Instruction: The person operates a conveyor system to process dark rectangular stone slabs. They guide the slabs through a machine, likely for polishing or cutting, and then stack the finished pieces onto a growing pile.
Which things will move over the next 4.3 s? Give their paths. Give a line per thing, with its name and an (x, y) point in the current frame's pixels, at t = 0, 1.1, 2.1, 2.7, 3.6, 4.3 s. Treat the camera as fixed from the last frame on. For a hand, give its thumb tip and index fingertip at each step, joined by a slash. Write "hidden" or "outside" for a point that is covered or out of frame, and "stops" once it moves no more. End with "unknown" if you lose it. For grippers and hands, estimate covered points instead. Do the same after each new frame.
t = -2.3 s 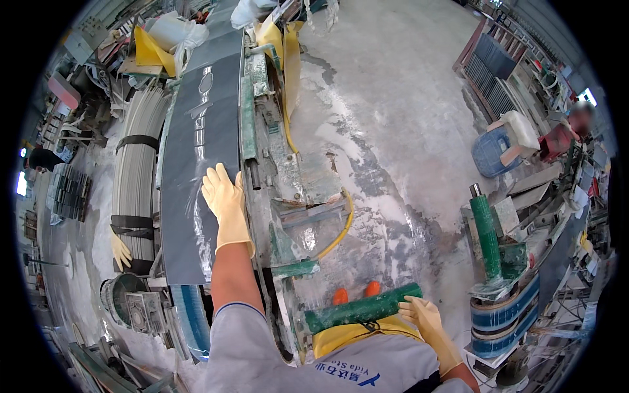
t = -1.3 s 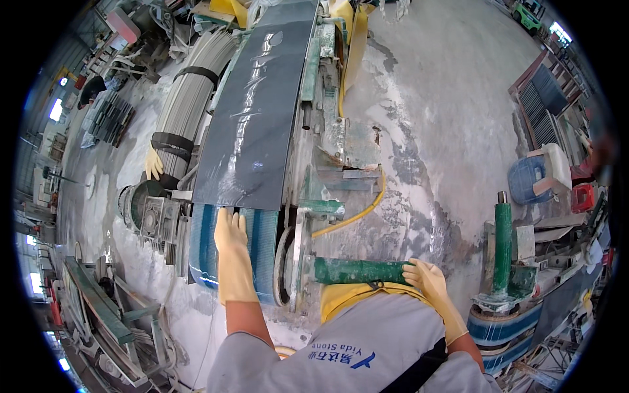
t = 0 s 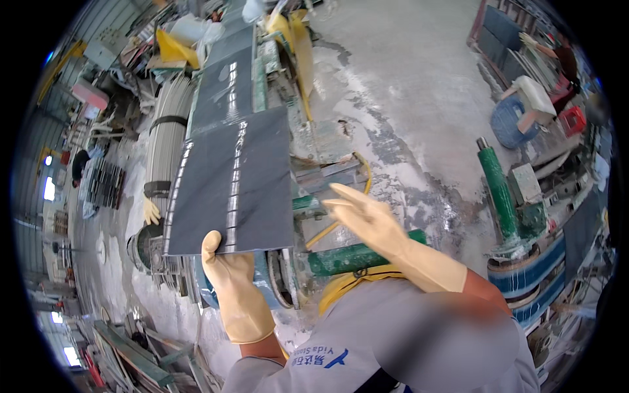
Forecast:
dark gray stone slab: (234, 187) (539, 209) (567, 257) (556, 268) (563, 273) (571, 263)
left hand: (216, 238)/(218, 220) (534, 244)/(533, 236) (573, 225)/(566, 232) (560, 236)/(558, 242) (570, 219)/(565, 228) (570, 248)/(562, 247)
right hand: (339, 213)/(335, 185) (538, 277)/(531, 265) (545, 300)/(542, 294) (536, 309)/(532, 306) (549, 292)/(546, 293) (550, 269)/(548, 275)

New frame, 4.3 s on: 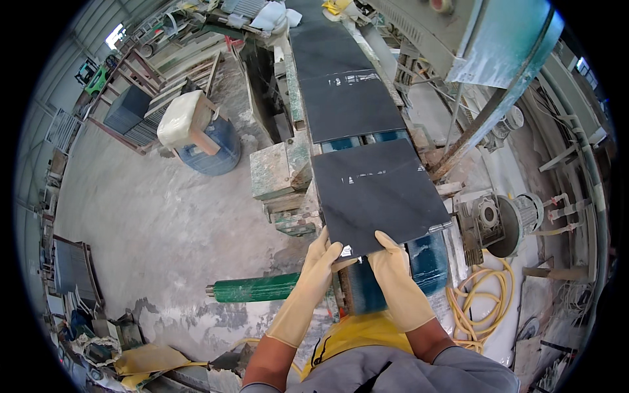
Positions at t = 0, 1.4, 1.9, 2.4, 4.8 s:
dark gray stone slab: (378, 195) (370, 169) stops
left hand: (345, 239)/(346, 221) (293, 288)/(289, 274) (278, 339)/(272, 325) outside outside
right hand: (376, 237)/(387, 218) (386, 228)/(387, 242) (315, 350)/(313, 341) (336, 372)/(327, 360) (351, 369)/(347, 364)

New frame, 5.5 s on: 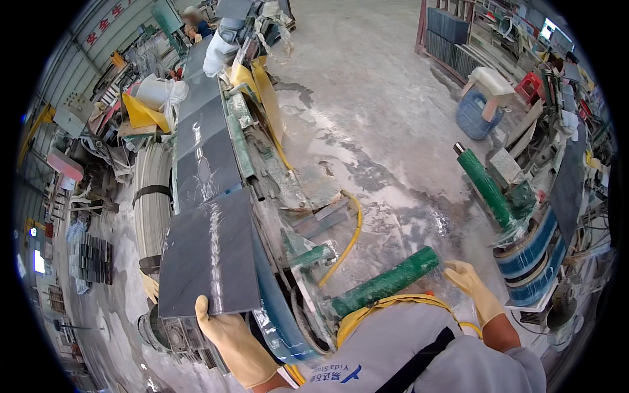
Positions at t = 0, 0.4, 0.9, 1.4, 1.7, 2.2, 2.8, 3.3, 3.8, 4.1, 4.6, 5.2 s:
dark gray stone slab: (209, 257) (402, 245) (550, 268) (562, 261) (565, 246) (558, 238) (556, 235) (556, 235) (556, 235) (556, 235) (556, 235) hidden
left hand: (204, 298)/(209, 277) (338, 292)/(340, 258) (518, 245)/(515, 245) (545, 237)/(542, 233) (552, 225)/(547, 226) (545, 220)/(541, 218) (537, 206)/(534, 202) (453, 208)/(444, 200) (385, 227)/(371, 219) (325, 244)/(308, 231) (253, 251)/(238, 243) (264, 251)/(248, 243)
right hand: (448, 273)/(445, 265) (426, 227)/(399, 232) (521, 294)/(514, 293) (543, 284)/(539, 277) (545, 272)/(543, 267) (539, 269)/(540, 263) (553, 264)/(543, 271) (526, 256)/(515, 261) (501, 264)/(488, 265) (480, 256)/(470, 256) (453, 236)/(441, 239) (431, 223)/(426, 227)

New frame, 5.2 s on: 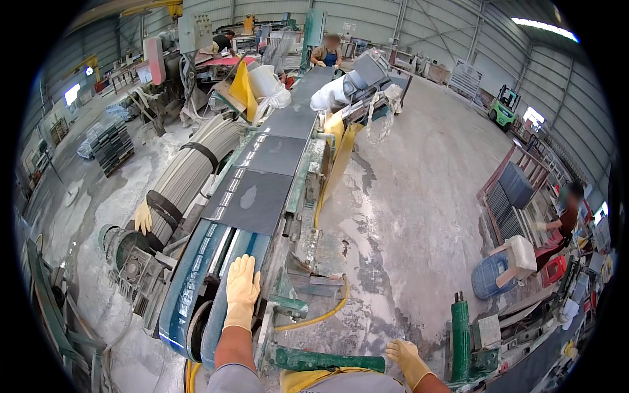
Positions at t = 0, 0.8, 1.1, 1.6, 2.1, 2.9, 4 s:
left hand: (257, 273)/(251, 258) (257, 278)/(251, 264) (255, 281)/(249, 266) (254, 284)/(248, 269) (253, 288)/(247, 273) (250, 292)/(245, 277) (248, 299)/(243, 285)
right hand: (397, 341)/(391, 343) (400, 345)/(390, 347) (391, 341)/(386, 343) (390, 349)/(387, 350) (385, 350)/(383, 351) stops

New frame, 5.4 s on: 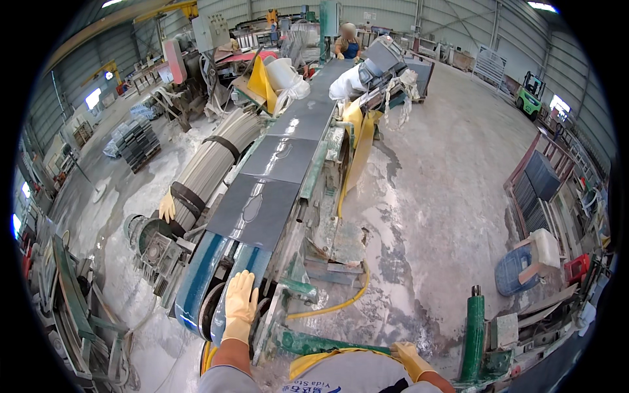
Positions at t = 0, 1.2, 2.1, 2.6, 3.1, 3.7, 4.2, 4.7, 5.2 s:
left hand: (256, 290)/(252, 276) (253, 297)/(248, 283) (251, 304)/(246, 289) (250, 307)/(245, 292) (249, 311)/(244, 296) (248, 316)/(242, 301) (249, 318)/(243, 303) (248, 321)/(241, 306) (228, 296)/(223, 288)
right hand: (394, 343)/(392, 343) (394, 344)/(391, 345) (393, 345)/(392, 345) (394, 345)/(392, 345) (394, 348)/(392, 350) (402, 351)/(398, 353) (414, 330)/(405, 332) (388, 326)/(376, 326) (412, 337)/(405, 337)

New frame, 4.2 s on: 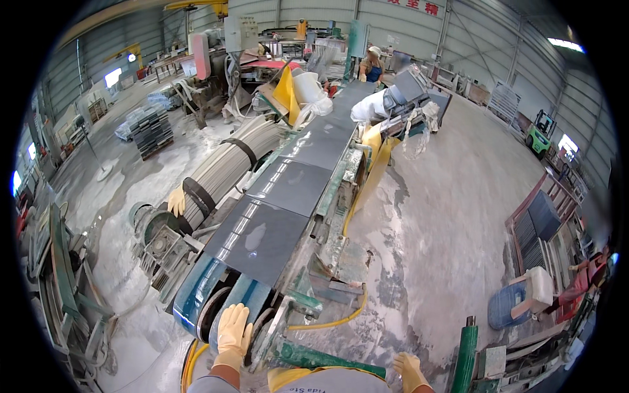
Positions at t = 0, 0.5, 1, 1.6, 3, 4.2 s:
dark gray stone slab: (258, 239) (258, 239) (258, 239) (260, 238) outside outside
left hand: (246, 329)/(241, 313) (244, 332)/(238, 316) (224, 304)/(218, 296) (208, 257)/(218, 256) outside outside
right hand: (400, 351)/(392, 352) (377, 345)/(365, 345) (399, 357)/(392, 357) (399, 382)/(393, 381) outside outside

